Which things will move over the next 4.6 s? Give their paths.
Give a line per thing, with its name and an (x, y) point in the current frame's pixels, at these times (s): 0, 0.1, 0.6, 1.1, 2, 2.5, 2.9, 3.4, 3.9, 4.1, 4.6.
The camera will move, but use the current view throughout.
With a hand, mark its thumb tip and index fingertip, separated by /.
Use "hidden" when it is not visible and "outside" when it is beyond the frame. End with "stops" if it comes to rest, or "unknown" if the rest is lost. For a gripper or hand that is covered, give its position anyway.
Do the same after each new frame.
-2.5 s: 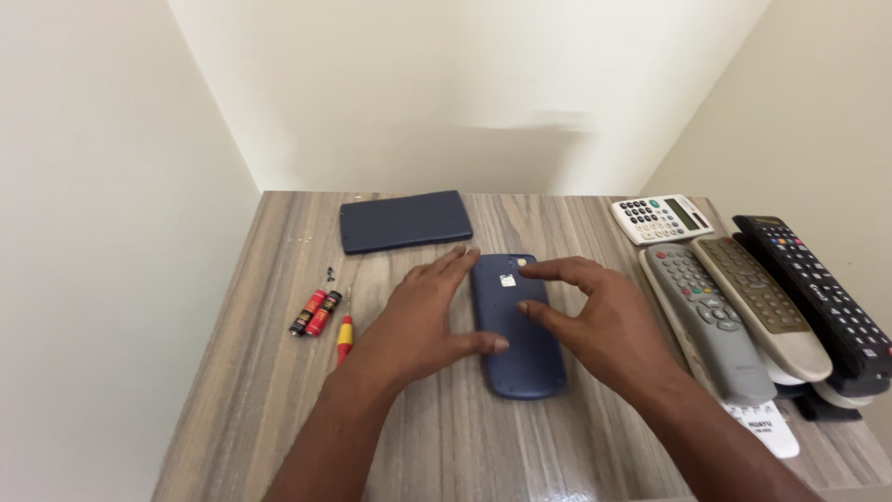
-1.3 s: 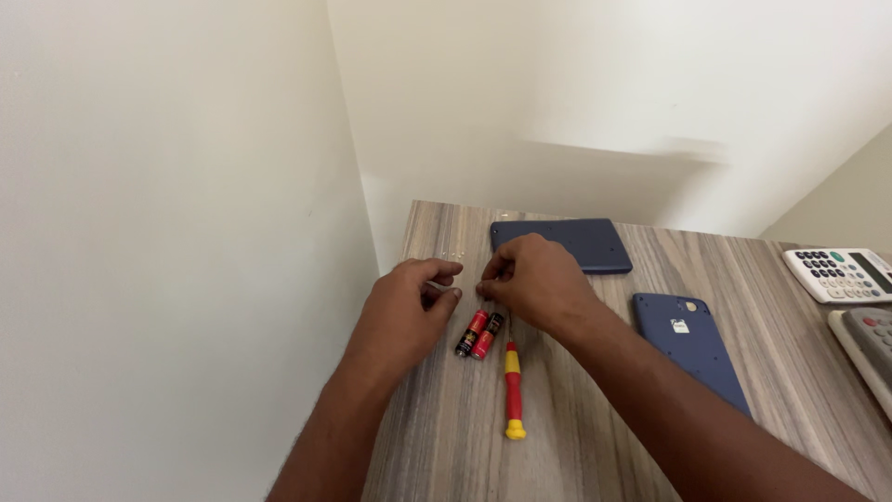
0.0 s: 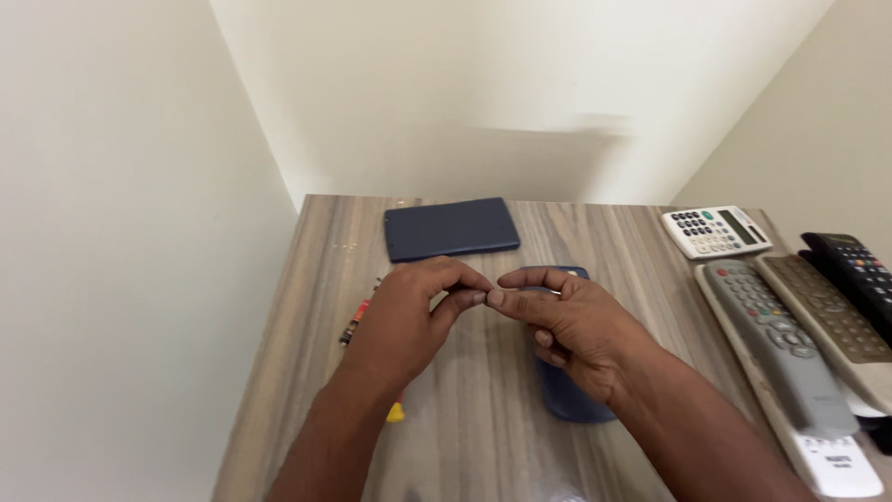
tiny black screw: hidden hidden (573, 297) (590, 300) (604, 313) (592, 317) stops
left hand: (481, 293)/(484, 288) (500, 298)/(500, 294) (562, 303)/(558, 302) (582, 302)/(580, 309) (584, 379)/(532, 255) (586, 382)/(529, 260) stops
right hand: (497, 295)/(506, 286) (517, 299)/(523, 290) (580, 313)/(573, 302) (599, 321)/(597, 300) (605, 318)/(605, 311) (593, 323)/(596, 312) stops

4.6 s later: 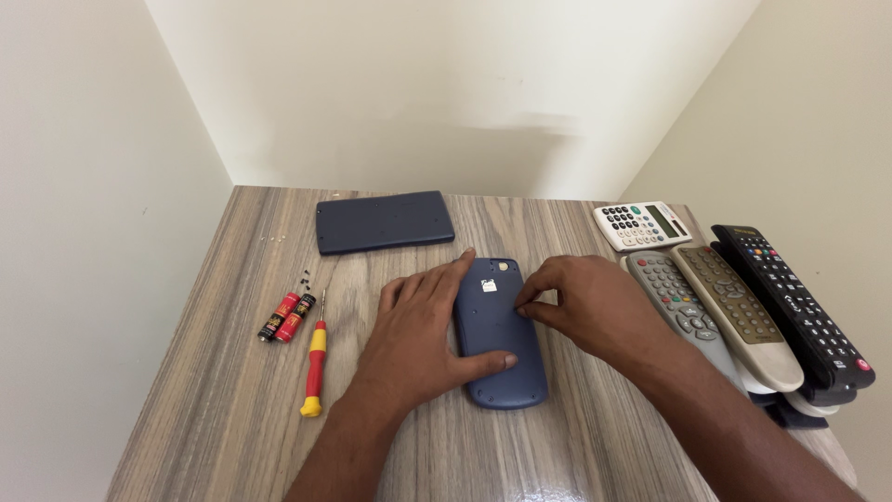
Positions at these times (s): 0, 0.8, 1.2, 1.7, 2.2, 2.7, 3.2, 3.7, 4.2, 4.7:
red and yellow screwdriver: (318, 351) (318, 351) (318, 351) (318, 351) (318, 351) (312, 374) (303, 311) (591, 235) (563, 257) (557, 259)
left hand: (515, 379)/(465, 258) (515, 376)/(464, 257) (512, 373)/(464, 257) (514, 376)/(464, 258) (500, 363)/(480, 273) (507, 369)/(464, 262) (493, 339)/(468, 261) (514, 353)/(478, 268) (521, 358)/(482, 260) (523, 362)/(482, 262)
right hand: (519, 314)/(521, 304) (521, 318)/(512, 299) (529, 322)/(517, 308) (533, 326)/(517, 306) (431, 343)/(425, 321) (318, 376)/(303, 387) (319, 326)/(311, 302) (602, 228)/(608, 215) (574, 253)/(563, 246) (567, 253)/(557, 246)

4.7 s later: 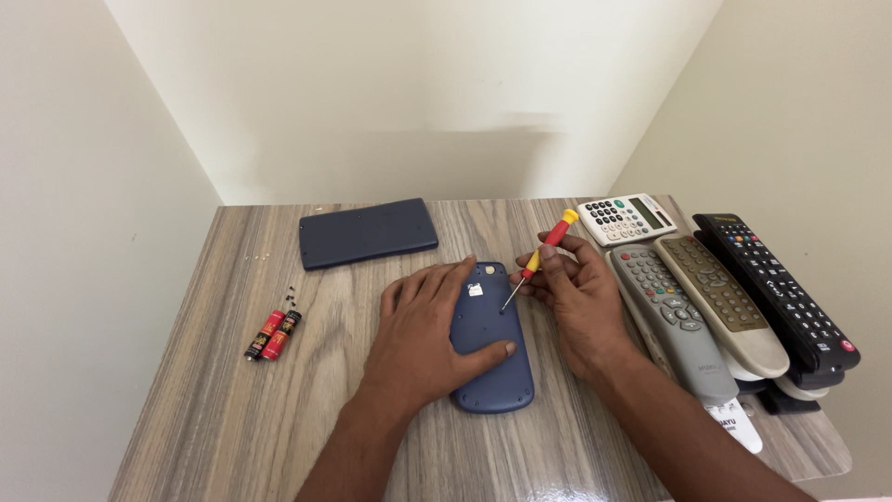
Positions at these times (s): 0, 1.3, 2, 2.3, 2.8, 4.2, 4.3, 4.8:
red and yellow screwdriver: (541, 255) (522, 262) (517, 266) (517, 268) (515, 272) stops
left hand: (512, 360)/(467, 263) (512, 359)/(469, 265) (511, 358)/(473, 278) (512, 357)/(472, 281) (511, 359)/(477, 284) (526, 338)/(501, 275) (531, 357)/(494, 255) (529, 362)/(486, 250)
right hand: (549, 249)/(540, 242) (521, 261)/(516, 244) (509, 272)/(513, 265) (502, 283)/(520, 271) (490, 286)/(520, 276) (528, 269)/(516, 225) (525, 270)/(516, 225) (510, 280)/(516, 230)

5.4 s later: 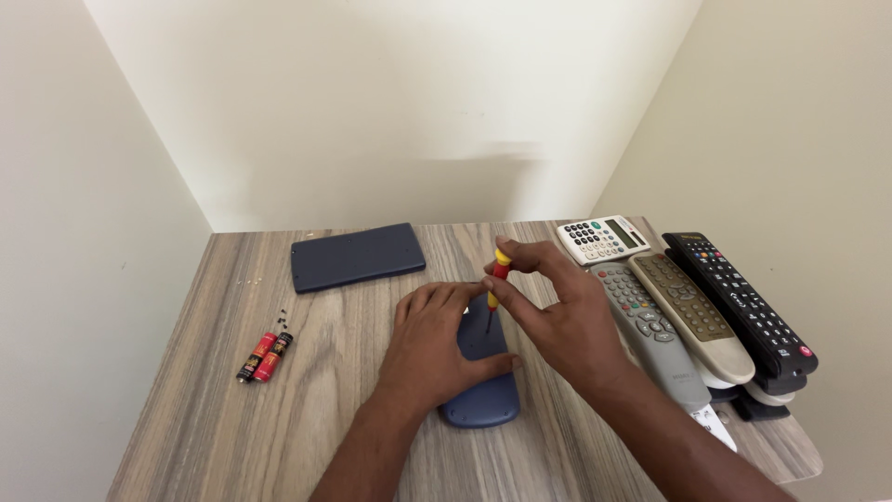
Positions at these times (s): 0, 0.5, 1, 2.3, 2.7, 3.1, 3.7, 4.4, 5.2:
left hand: (516, 368)/(478, 287) (517, 370)/(477, 287) (516, 371)/(472, 273) (508, 367)/(440, 257) (499, 372)/(422, 260) (501, 371)/(425, 260) (501, 372)/(427, 262) (500, 370)/(427, 263) (499, 372)/(431, 267)
right hand: (491, 288)/(504, 249) (504, 282)/(497, 239) (494, 282)/(493, 240) (510, 278)/(504, 242) (499, 279)/(497, 245) (496, 281)/(501, 245) (490, 276)/(513, 239) (494, 273)/(491, 249) (483, 279)/(502, 258)

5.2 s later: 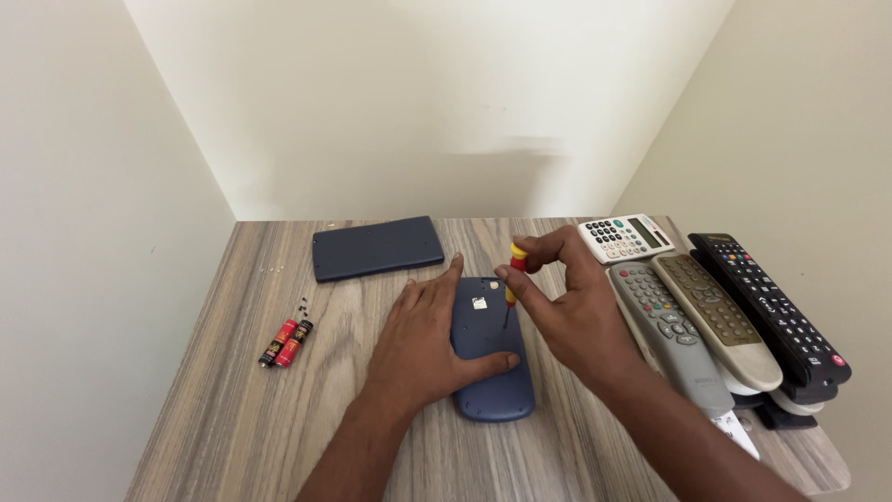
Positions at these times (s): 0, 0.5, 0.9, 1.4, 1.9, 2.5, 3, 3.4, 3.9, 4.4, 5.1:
right hand: (502, 276)/(522, 256) (517, 280)/(528, 248) (529, 275)/(524, 247) (526, 276)/(526, 250) (516, 276)/(539, 255) (529, 281)/(539, 246) (529, 278)/(527, 250) (521, 279)/(532, 253) (508, 281)/(533, 255) (521, 284)/(522, 251) (523, 274)/(525, 252)

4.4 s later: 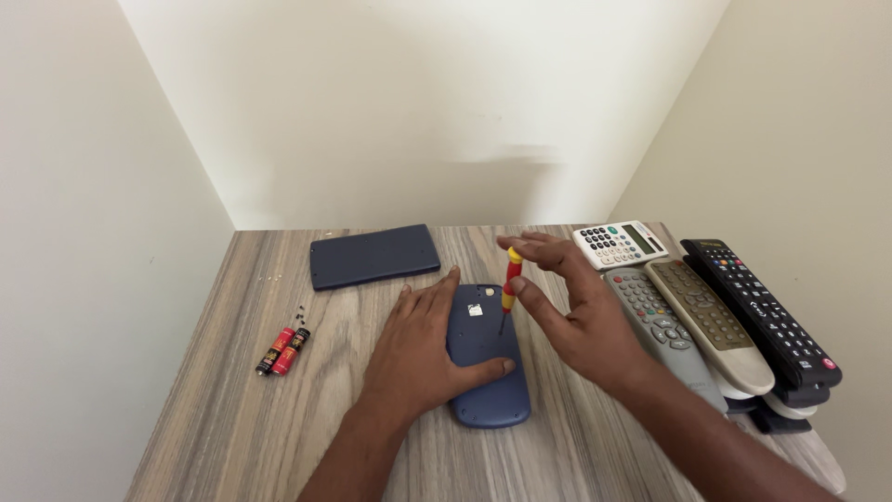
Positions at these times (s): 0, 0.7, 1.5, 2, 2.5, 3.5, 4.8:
right hand: (516, 288)/(516, 255) (518, 278)/(519, 257) (497, 282)/(522, 268) (524, 280)/(527, 256) (524, 284)/(515, 258) (503, 287)/(523, 256) (515, 280)/(516, 255)

